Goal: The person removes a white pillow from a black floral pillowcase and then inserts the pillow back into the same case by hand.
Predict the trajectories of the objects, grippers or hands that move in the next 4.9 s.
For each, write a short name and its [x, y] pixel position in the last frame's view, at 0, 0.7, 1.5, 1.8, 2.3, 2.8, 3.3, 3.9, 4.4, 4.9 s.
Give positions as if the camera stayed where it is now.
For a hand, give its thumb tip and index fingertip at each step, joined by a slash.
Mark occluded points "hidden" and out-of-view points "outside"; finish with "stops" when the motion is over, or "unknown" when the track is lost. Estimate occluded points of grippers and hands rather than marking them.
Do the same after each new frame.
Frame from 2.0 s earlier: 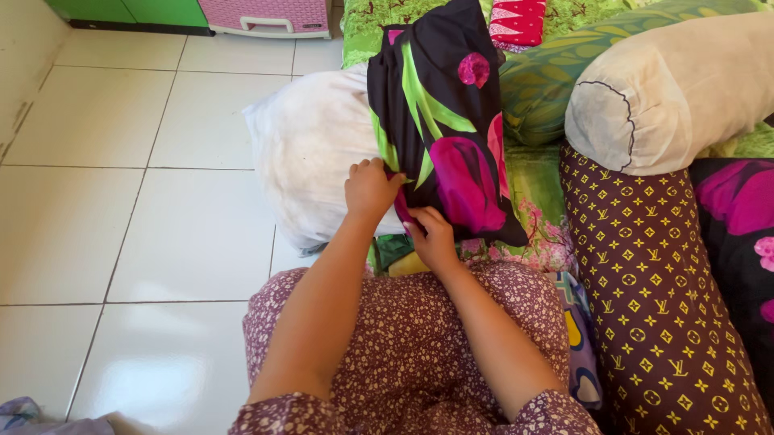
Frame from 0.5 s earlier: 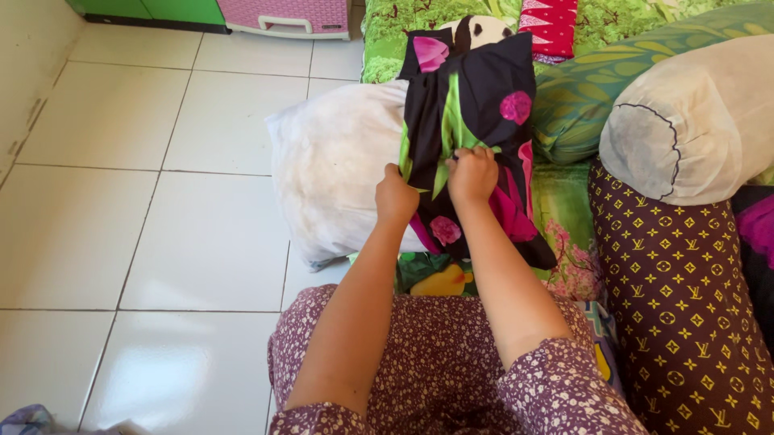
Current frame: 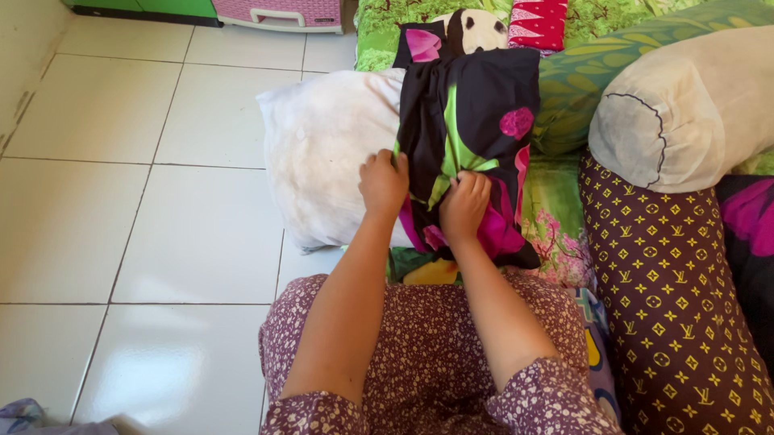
white pillow: [339, 151] [329, 150] [322, 157] [315, 163] [319, 170] [311, 166] [305, 160] [285, 180] [276, 183] [263, 226]
black floral pillowcase: [466, 145] [470, 155] [472, 152] [460, 159] [462, 172] [454, 169] [453, 173] [446, 176] [447, 194] [433, 220]
left hand: [402, 158]/[392, 158] [387, 140]/[395, 127] [396, 123]/[388, 133] [390, 132]/[386, 143] [423, 137]/[396, 138] [375, 124]/[373, 128] [392, 115]/[378, 128] [364, 114]/[353, 120] [391, 142]/[388, 144] [408, 172]/[367, 157]
right hand: [453, 180]/[460, 176] [460, 200]/[469, 197] [468, 199]/[479, 186] [481, 147]/[476, 109] [479, 142]/[492, 119] [482, 157]/[493, 139] [476, 185]/[484, 167] [486, 203]/[492, 186] [471, 125]/[490, 146] [441, 170]/[499, 168]

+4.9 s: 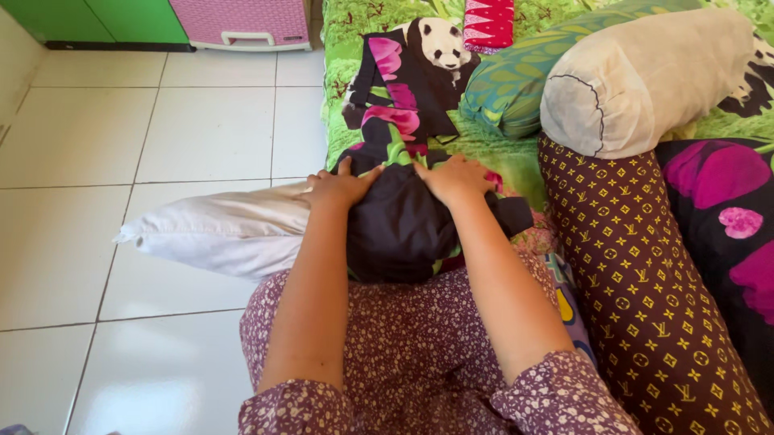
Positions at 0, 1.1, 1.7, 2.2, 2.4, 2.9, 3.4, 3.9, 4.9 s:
white pillow: [248, 230] [319, 151] [308, 141] [313, 149] [303, 147] [316, 147] stops
black floral pillowcase: [409, 211] [456, 135] [453, 159] [449, 164] [449, 162] [449, 159] [444, 158] [445, 158] [447, 164]
left hand: [381, 168]/[342, 159] [408, 148]/[389, 148] [358, 164]/[347, 138] [394, 153]/[390, 149] [355, 146]/[356, 145] [408, 157]/[404, 126] [379, 150]/[370, 145] [428, 129]/[409, 115] [404, 123]/[382, 118]
right hand: [411, 163]/[465, 158] [489, 155]/[518, 151] [482, 183]/[502, 160] [485, 186]/[499, 162] [486, 186]/[499, 163] [471, 190]/[478, 161] [455, 196]/[462, 167] [454, 194]/[464, 172] [453, 199]/[462, 176]

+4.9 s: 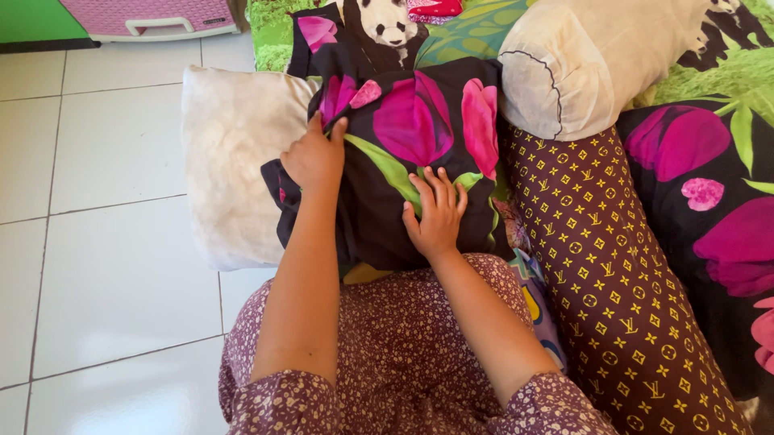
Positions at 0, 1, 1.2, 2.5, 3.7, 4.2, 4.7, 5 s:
white pillow: [239, 163] [226, 170] [213, 181] [210, 185] [174, 189] [175, 182] [166, 184] [150, 200]
black floral pillowcase: [397, 163] [392, 159] [380, 161] [366, 167] [361, 176] [357, 178] [351, 190] [344, 193]
left hand: [343, 122]/[318, 117] [301, 120]/[289, 120] [261, 118]/[254, 127] [281, 158]/[281, 161] [305, 142]/[302, 140] [300, 137]/[294, 133] [248, 118]/[243, 117] [203, 123]/[200, 123]
right hand: [407, 202]/[414, 176] [404, 205]/[410, 180] [406, 205]/[411, 180] [372, 156]/[367, 126] [322, 185]/[318, 178] [376, 91]/[366, 62] [397, 116]/[391, 104] [405, 126]/[395, 113]

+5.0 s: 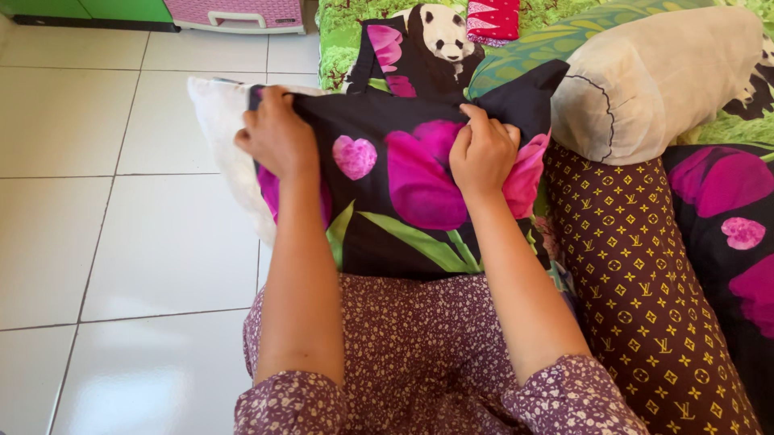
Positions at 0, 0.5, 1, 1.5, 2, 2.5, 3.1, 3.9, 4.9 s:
white pillow: [232, 157] [237, 157] [260, 165] [271, 166] [258, 197] [258, 214] [254, 215] [257, 99] [257, 93]
black floral pillowcase: [399, 179] [403, 179] [417, 158] [417, 161] [408, 160] [399, 161] [400, 165] [393, 167] [394, 173]
left hand: [284, 98]/[282, 97] [308, 110]/[295, 96] [344, 130]/[306, 121] [345, 148]/[312, 148] [287, 143]/[275, 127] [296, 146]/[252, 137] [297, 165]/[250, 155] [240, 180]/[218, 174] [282, 117]/[281, 105]
right hand: [468, 123]/[461, 110] [465, 133]/[460, 119] [432, 161]/[458, 135] [433, 149]/[437, 148] [401, 176]/[417, 160] [390, 184]/[398, 171] [379, 221]/[399, 158] [380, 220]/[400, 162] [382, 159]/[385, 128]

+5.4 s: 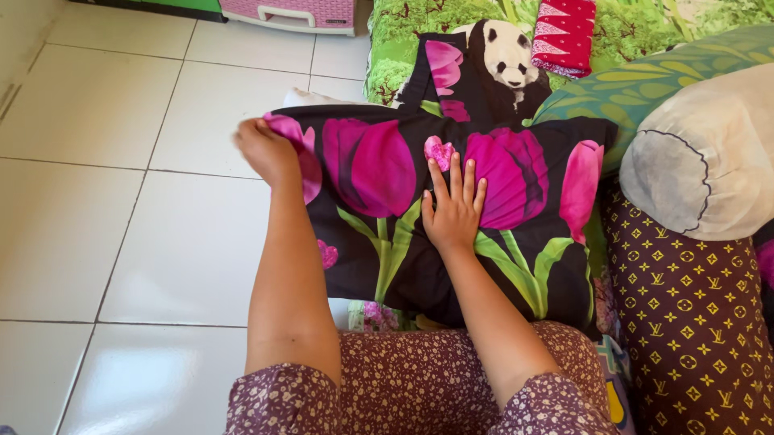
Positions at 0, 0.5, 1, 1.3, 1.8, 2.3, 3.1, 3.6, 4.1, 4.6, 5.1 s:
white pillow: [302, 98] [293, 118] [301, 93] [309, 80] [312, 90] [351, 117] [352, 139] [433, 64] [439, 167] [439, 174] [436, 175]
black floral pillowcase: [435, 211] [441, 212] [443, 203] [440, 207] [448, 225] [472, 238] [494, 238] [461, 134] [437, 59] [445, 54] [437, 54]
left hand: [259, 122]/[260, 124] [313, 151]/[286, 156] [308, 141]/[289, 133] [309, 126]/[293, 125] [301, 155]/[313, 154] [347, 158]/[343, 188] [387, 196]/[343, 162] [445, 128]/[478, 63] [445, 262]/[479, 233] [415, 218]/[423, 215] [423, 196]/[430, 167]
right hand: [427, 193]/[434, 160] [429, 196]/[436, 162] [436, 200]/[443, 168] [441, 190]/[450, 156] [368, 156]/[368, 101] [384, 140]/[375, 89] [408, 125]/[400, 87] [593, 73]/[627, 64] [529, 240]/[525, 230] [450, 208]/[462, 174] [448, 191]/[454, 179]

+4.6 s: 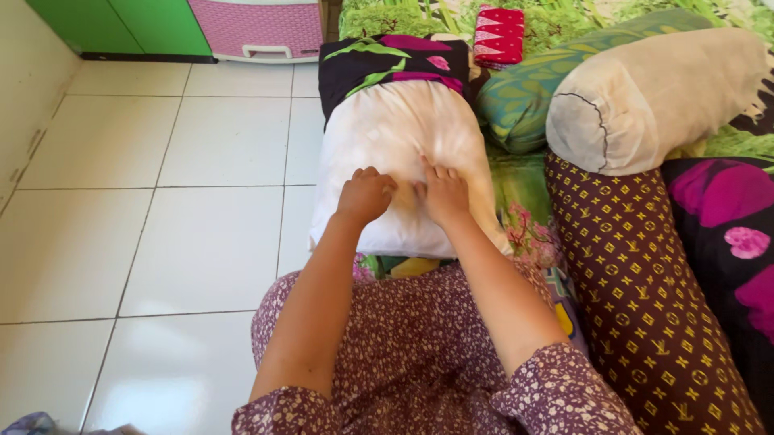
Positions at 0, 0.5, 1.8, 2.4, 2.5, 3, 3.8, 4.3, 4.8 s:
white pillow: [402, 157] [402, 161] [401, 185] [401, 181] [400, 185] [392, 198] [390, 194] [391, 204] [400, 209]
black floral pillowcase: [393, 60] [389, 63] [395, 77] [393, 75] [392, 76] [389, 93] [388, 83] [390, 98] [388, 104]
left hand: [386, 196]/[393, 193] [392, 179]/[395, 154] [405, 152]/[388, 120] [392, 131]/[369, 122] [379, 131]/[358, 126] [335, 152]/[318, 156] [349, 151]/[350, 130] [322, 154]/[325, 147] [340, 177]/[341, 177]
right hand: [414, 185]/[421, 156] [413, 173]/[417, 164] [423, 142]/[428, 117] [427, 138]/[433, 125] [428, 139]/[438, 125] [433, 152]/[466, 150] [402, 161]/[409, 135] [388, 180]/[387, 155] [387, 184]/[390, 162]

